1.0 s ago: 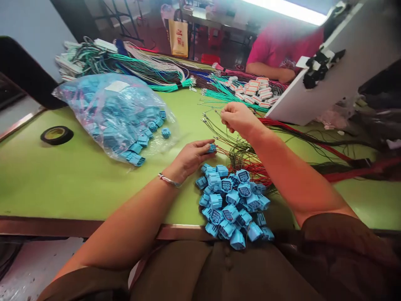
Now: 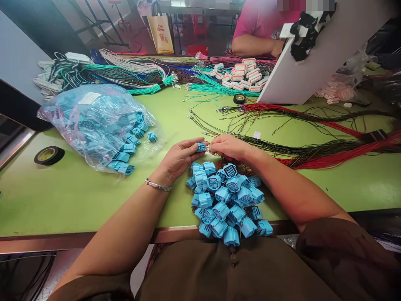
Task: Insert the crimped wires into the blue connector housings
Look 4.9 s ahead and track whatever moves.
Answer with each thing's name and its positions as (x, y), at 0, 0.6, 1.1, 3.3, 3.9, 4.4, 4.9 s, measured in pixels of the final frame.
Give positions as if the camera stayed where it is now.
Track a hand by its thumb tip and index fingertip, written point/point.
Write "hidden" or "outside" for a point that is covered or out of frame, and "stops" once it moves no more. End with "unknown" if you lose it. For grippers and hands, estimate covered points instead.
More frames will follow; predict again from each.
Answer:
blue connector housing: (152, 136) (152, 136) (152, 136) (154, 129) (187, 141) (196, 145) (197, 145)
left hand: (202, 145)/(204, 139) (203, 146)/(204, 140) (208, 146)/(207, 140) (159, 129)/(161, 126) (186, 138)/(190, 132) (195, 144)/(198, 138) (195, 145)/(199, 140)
right hand: (210, 151)/(214, 155) (211, 153)/(218, 152) (208, 148)/(212, 153) (208, 142)/(208, 144) (209, 142)/(209, 145) (208, 144)/(209, 146) (211, 142)/(211, 146)

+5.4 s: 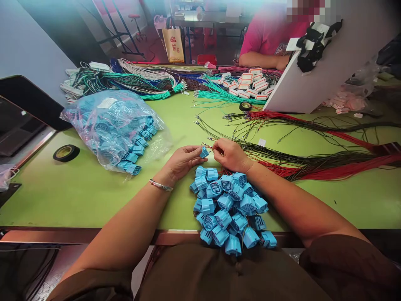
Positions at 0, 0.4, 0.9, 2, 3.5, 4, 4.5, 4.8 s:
blue connector housing: (204, 152) (205, 153) (204, 149) (206, 152) (208, 153) (220, 163) hidden hidden
dark crimped wire: hidden hidden (213, 134) (215, 149) (214, 151) (231, 148) hidden hidden
left hand: (205, 149)/(206, 150) (207, 149)/(208, 150) (206, 148)/(206, 145) (205, 151)/(209, 146) (209, 150)/(210, 151) (224, 166)/(228, 158) (201, 156)/(208, 155) (154, 136)/(154, 133)
right hand: (215, 150)/(214, 153) (214, 153)/(213, 156) (213, 134)/(212, 136) (218, 146)/(217, 148) (216, 153)/(214, 155) (226, 136)/(226, 144) (213, 150)/(216, 153) (212, 153)/(214, 152)

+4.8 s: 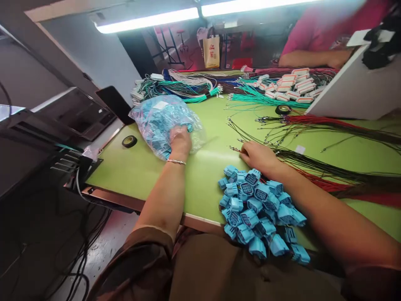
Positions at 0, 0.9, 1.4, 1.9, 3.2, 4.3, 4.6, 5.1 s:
blue connector housing: hidden (229, 148) (232, 149) (236, 151) (236, 154) (236, 151) (239, 152) (240, 151)
red crimped wire: hidden (241, 151) (240, 152) (241, 152) (245, 158) hidden hidden hidden
dark crimped wire: hidden hidden hidden hidden (232, 121) (245, 154) stops
left hand: (189, 134)/(190, 131) (229, 142)/(234, 142) (232, 146)/(237, 145) (236, 148)/(237, 147) (239, 151)/(239, 149) (236, 148)/(239, 145) (240, 150)/(242, 146) (243, 151)/(241, 146)
right hand: (240, 154)/(242, 153) (245, 151)/(244, 155) (244, 153)/(244, 156) (244, 154)/(243, 156) (231, 123)/(231, 127) (248, 156)/(249, 164) (250, 158)/(256, 163) (243, 155)/(250, 163)

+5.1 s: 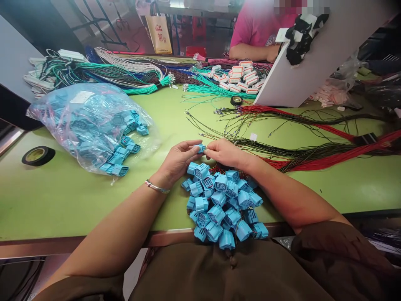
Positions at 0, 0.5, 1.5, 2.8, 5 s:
left hand: (204, 148)/(203, 142) (207, 151)/(205, 146) (141, 134)/(147, 132) (194, 144)/(198, 142) (199, 146)/(197, 142)
right hand: (206, 152)/(213, 159) (209, 154)/(212, 160) (205, 149)/(204, 150) (203, 152)/(203, 156) (194, 119)/(194, 123)

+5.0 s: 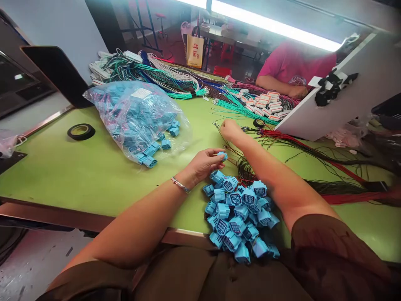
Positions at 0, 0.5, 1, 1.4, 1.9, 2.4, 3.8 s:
blue connector housing: (223, 156) (223, 155) (227, 158) (229, 161) hidden hidden hidden
dark crimped wire: (219, 128) (233, 158) (232, 159) (230, 160) hidden hidden hidden
red crimped wire: hidden hidden hidden hidden hidden (223, 153) (230, 158)
left hand: (228, 156)/(225, 152) (222, 156)/(226, 152) (229, 157)/(227, 154) (233, 161)/(229, 157) (229, 163)/(235, 166) (183, 139)/(183, 132) (231, 157)/(226, 150)
right hand: (221, 130)/(220, 134) (237, 157)/(236, 159) (235, 158)/(232, 159) (233, 163)/(232, 164) (221, 157)/(222, 159) (225, 156)/(222, 157) (233, 160)/(231, 162)

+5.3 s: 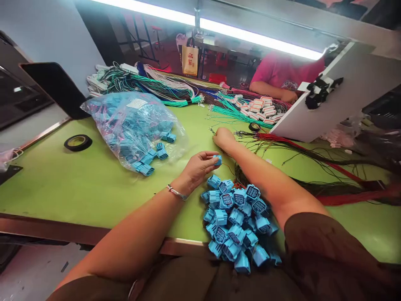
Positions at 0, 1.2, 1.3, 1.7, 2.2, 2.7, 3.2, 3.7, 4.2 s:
blue connector housing: (217, 160) (219, 160) (219, 161) (221, 162) (226, 161) (227, 164) (224, 163) (214, 162) (212, 162)
left hand: (221, 159)/(218, 155) (218, 159)/(218, 153) (218, 160)/(219, 154) (224, 161)/(218, 156) (235, 166)/(224, 156) (234, 166)/(226, 160) (228, 163)/(223, 157) (221, 159)/(216, 155) (217, 162)/(215, 157)

